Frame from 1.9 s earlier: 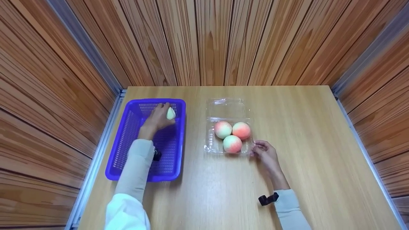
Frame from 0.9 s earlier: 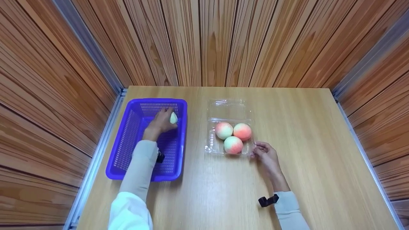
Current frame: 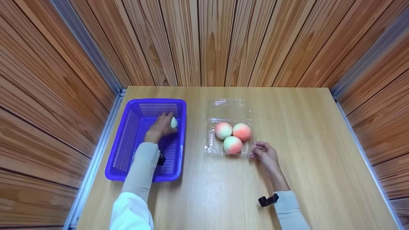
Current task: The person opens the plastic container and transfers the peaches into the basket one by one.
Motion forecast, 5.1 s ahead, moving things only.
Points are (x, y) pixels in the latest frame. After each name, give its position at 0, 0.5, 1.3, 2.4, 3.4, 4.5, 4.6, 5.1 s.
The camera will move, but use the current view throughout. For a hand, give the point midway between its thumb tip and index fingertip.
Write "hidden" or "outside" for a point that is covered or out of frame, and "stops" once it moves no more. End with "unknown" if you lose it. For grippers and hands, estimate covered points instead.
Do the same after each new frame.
left hand: (178, 123) (178, 124) (179, 125) (178, 122) (176, 116) (183, 109) (184, 109) (191, 108)

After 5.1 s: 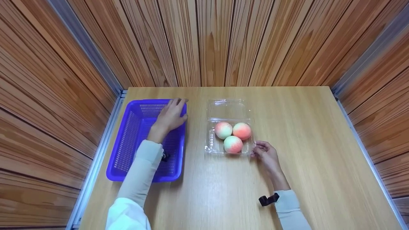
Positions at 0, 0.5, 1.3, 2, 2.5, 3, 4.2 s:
left hand: (191, 108) (195, 108) (204, 110) (216, 115) (222, 119) (225, 123) (230, 130)

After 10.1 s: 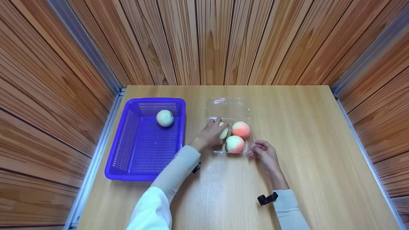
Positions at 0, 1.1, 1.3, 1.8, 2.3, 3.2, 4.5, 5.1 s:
pale green and pink peach: (220, 131) (221, 127) (221, 125) (218, 122) (213, 117) (205, 112) (193, 105) (188, 102)
left hand: (230, 134) (232, 130) (232, 128) (229, 126) (223, 121) (217, 115) (203, 107) (198, 105)

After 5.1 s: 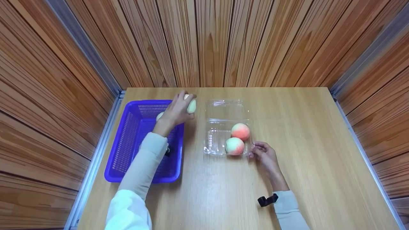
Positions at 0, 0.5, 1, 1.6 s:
pale green and pink peach: (188, 104) (183, 103) (178, 102) (174, 100)
left hand: (198, 107) (193, 105) (188, 104) (184, 102)

